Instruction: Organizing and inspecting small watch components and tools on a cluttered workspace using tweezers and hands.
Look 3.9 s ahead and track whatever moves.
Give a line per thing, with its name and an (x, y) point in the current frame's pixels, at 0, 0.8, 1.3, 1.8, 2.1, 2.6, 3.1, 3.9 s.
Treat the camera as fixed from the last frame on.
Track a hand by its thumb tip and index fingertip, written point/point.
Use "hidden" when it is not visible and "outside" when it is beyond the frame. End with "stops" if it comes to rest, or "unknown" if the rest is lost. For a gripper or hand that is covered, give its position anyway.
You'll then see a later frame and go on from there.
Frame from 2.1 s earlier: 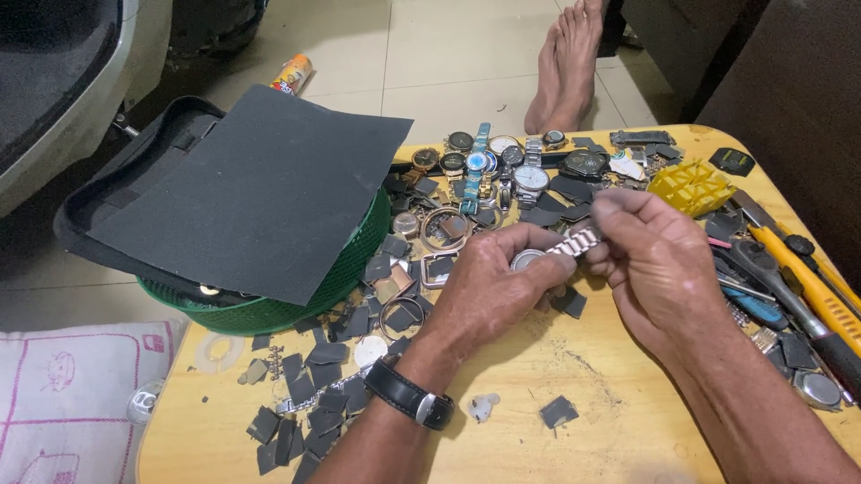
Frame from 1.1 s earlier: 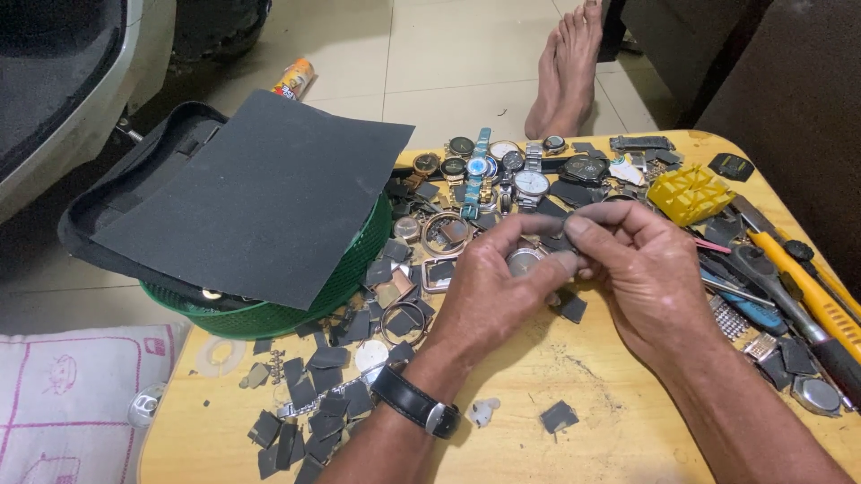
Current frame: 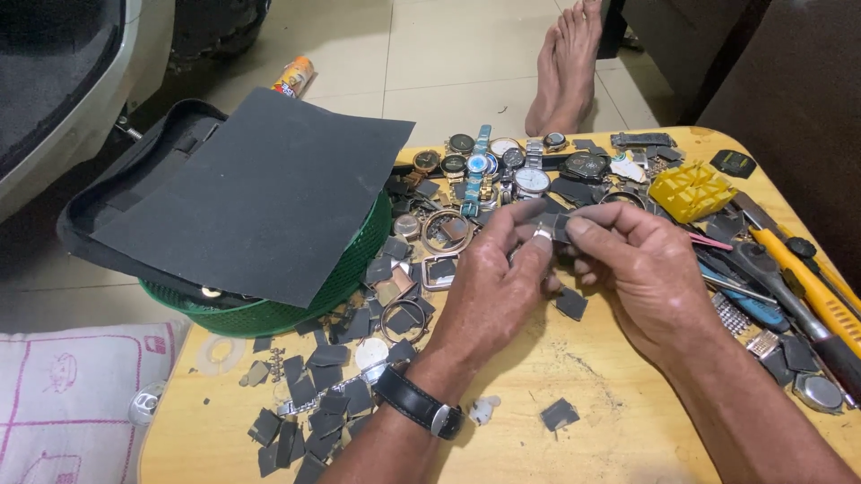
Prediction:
silver metal-link wristwatch: (542, 238) (555, 250) (560, 261) (558, 259) (560, 248) (539, 267) (547, 260) (544, 252)
small dark sandpaper piece: (560, 227) (559, 224) (576, 221) (580, 221) (592, 215) (580, 219) (567, 222) (572, 225)
left hand: (543, 243)/(542, 202) (552, 279)/(538, 213) (575, 279)/(573, 272) (571, 272)/(570, 275) (562, 257)/(564, 266) (530, 252)/(563, 225) (536, 249)/(568, 223) (566, 257)/(566, 262)
right hand: (581, 232)/(575, 224) (577, 233)/(590, 191) (589, 219)/(589, 205) (597, 223)/(599, 194) (607, 212)/(606, 191) (564, 232)/(571, 207) (580, 225)/(588, 204) (583, 228)/(594, 198)

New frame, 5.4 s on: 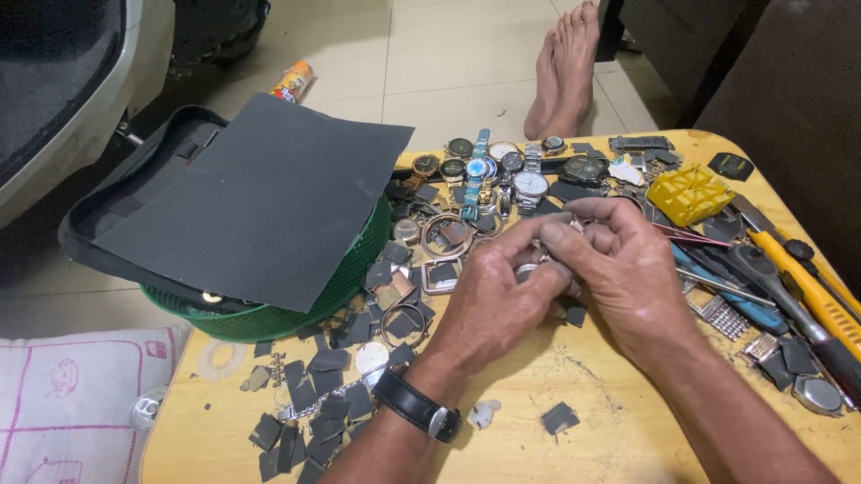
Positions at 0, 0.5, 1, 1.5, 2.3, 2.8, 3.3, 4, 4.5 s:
silver metal-link wristwatch: (541, 259) (556, 255) (554, 263) (556, 265) (559, 259) (549, 256) (543, 249) (534, 243) (538, 240)
small dark sandpaper piece: hidden (564, 221) (553, 231) (565, 228) (598, 212) (571, 221) (566, 221) hidden hidden
small pale gray scrap: (483, 413) (483, 413) (483, 413) (483, 413) (483, 413) (483, 413) (483, 413) (483, 413) (501, 419)
left hand: (564, 272)/(577, 233) (567, 288)/(538, 214) (573, 287)/(551, 210) (575, 288)/(565, 240) (570, 282)/(569, 253) (561, 274)/(561, 246) (554, 263)/(554, 242) (529, 241)/(535, 211) (640, 284)/(690, 281)
right hand: (561, 233)/(566, 206) (563, 249)/(574, 190) (568, 235)/(573, 200) (579, 226)/(581, 205) (607, 204)/(607, 211) (585, 220)/(584, 209) (580, 225)/(588, 193) (552, 239)/(553, 231) (524, 260)/(524, 241)

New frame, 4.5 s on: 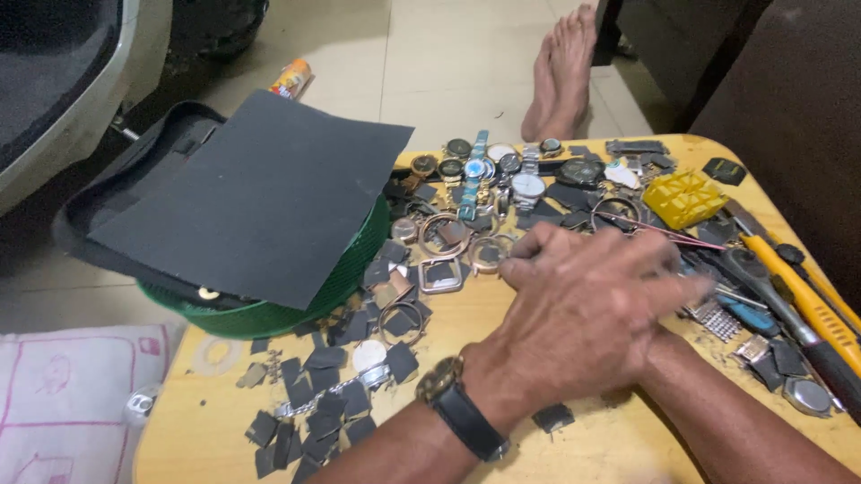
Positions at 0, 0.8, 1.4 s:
small pale gray scrap: (502, 421) (531, 432) (528, 412)
left hand: (643, 290)/(693, 288) (518, 231)/(529, 193) (556, 258)/(557, 211)
right hand: (528, 264)/(528, 245) (560, 218)/(558, 211) (569, 226)/(569, 211)

